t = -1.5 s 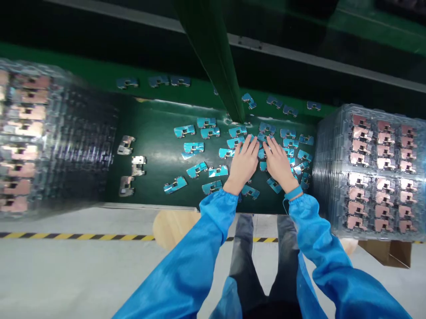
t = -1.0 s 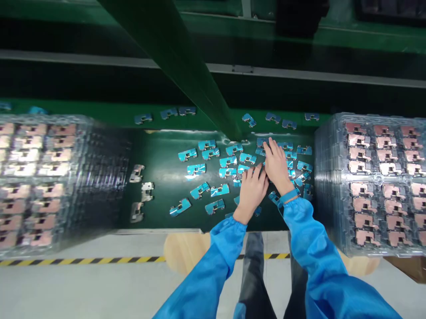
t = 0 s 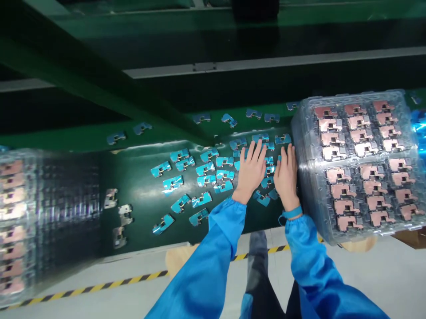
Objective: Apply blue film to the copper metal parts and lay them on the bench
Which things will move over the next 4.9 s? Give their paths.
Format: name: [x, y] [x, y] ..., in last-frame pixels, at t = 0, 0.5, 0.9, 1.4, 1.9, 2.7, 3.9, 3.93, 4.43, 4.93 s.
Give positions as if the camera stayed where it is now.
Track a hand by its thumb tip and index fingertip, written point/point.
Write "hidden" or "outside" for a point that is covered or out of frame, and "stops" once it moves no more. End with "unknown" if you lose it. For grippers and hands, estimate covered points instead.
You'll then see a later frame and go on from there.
left hand: [264, 161]/[266, 147] [270, 170]/[273, 156] [270, 185]/[273, 171] [271, 198]/[273, 184] [271, 205]/[278, 194] [271, 196]/[276, 184] [245, 229]/[249, 213] [246, 230]/[249, 214] [280, 222]/[280, 207] [290, 260]/[300, 247]
right hand: [281, 164]/[281, 148] [283, 170]/[281, 154] [282, 182]/[283, 165] [284, 203]/[283, 185] [289, 200]/[283, 178] [281, 181]/[286, 172] [259, 214]/[253, 203] [260, 214]/[253, 205] [292, 216]/[285, 203] [333, 299]/[324, 283]

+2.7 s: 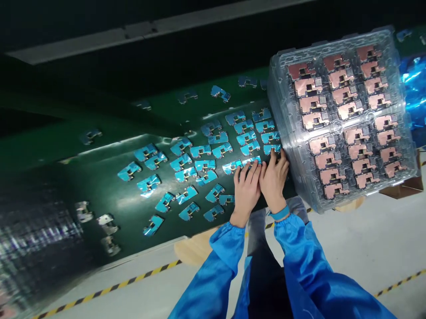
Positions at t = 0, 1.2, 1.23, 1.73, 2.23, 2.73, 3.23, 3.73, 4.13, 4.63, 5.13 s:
left hand: [258, 177]/[262, 164] [237, 213]/[238, 198] [239, 214]/[238, 198] [272, 200]/[270, 186] [282, 233]/[289, 221] [424, 191]/outside [370, 151]/[389, 130] [384, 156]/[370, 154] [395, 149]/[404, 138] outside [404, 34]/[404, 26]
right hand: [267, 160]/[271, 150] [250, 196]/[242, 188] [251, 196]/[243, 189] [283, 192]/[275, 181] [323, 256]/[314, 247] outside outside [421, 146]/[424, 135] [398, 148]/[406, 133] outside [425, 39]/outside

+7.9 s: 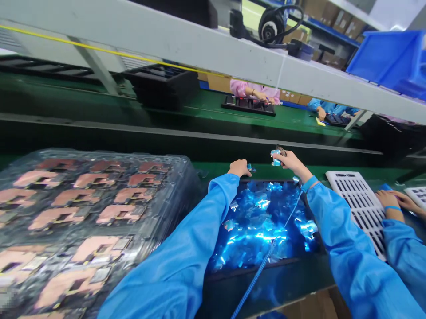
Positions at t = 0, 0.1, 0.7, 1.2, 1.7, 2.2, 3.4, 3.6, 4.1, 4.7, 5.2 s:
bunch of blue-filmed metal parts: [249, 168] [252, 169] [263, 169] hidden outside hidden hidden outside hidden outside hidden
bunch of blue-filmed metal parts: [278, 157] [284, 160] hidden hidden outside outside outside outside outside outside outside
left hand: [251, 176]/[246, 169] [253, 176]/[248, 170] [241, 186]/[242, 167] unknown

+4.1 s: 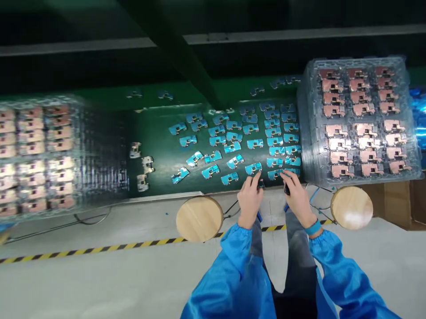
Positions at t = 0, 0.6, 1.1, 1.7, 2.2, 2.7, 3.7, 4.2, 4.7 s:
bunch of blue-filmed metal parts: [260, 183] [258, 161] [241, 179] [245, 177] [249, 169] [244, 184] hidden hidden hidden
bunch of blue-filmed metal parts: [286, 184] [259, 144] [258, 165] hidden hidden hidden hidden hidden hidden
blue-filmed metal part: [230, 178] [230, 178] [230, 178] [230, 178] [230, 178] [230, 178] [230, 178] [226, 178] [215, 179]
left hand: [257, 186]/[260, 173] [254, 167]/[256, 152] [248, 177]/[242, 172] [249, 183]/[251, 177] [253, 176]/[254, 168] [247, 181]/[248, 172] [257, 180]/[263, 175] [229, 192]/[234, 181] [223, 195]/[224, 182]
right hand: [289, 189]/[277, 172] [262, 152]/[256, 145] [261, 169]/[254, 161] [259, 168]/[252, 166] [262, 171]/[252, 166] [263, 176]/[251, 166] [271, 176]/[273, 177] [241, 186]/[236, 185] [238, 185]/[232, 177]

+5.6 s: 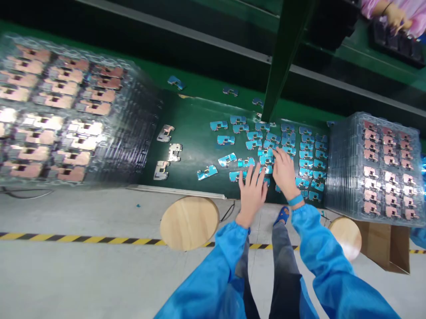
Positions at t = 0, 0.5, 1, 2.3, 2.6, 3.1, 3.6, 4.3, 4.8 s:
blue-filmed metal part: [207, 173] [207, 173] [207, 173] [207, 173] [213, 161] [211, 139] [219, 121] hidden hidden
blue-filmed metal part: [228, 160] [228, 160] [228, 160] [226, 159] [230, 153] [230, 139] hidden hidden hidden
left hand: [264, 182]/[265, 168] [271, 169]/[272, 158] [260, 159]/[259, 146] [237, 186]/[232, 170] [222, 178]/[218, 164] [218, 155]/[217, 144] [222, 133]/[222, 123] [226, 127]/[228, 117] [238, 123]/[245, 119]
right hand: [276, 163]/[269, 153] [277, 151]/[269, 141] [269, 143]/[261, 130] [244, 170]/[228, 162] [237, 170]/[227, 158] [235, 156]/[228, 145] [238, 132]/[236, 119] [238, 138]/[236, 126] [234, 140]/[235, 128]

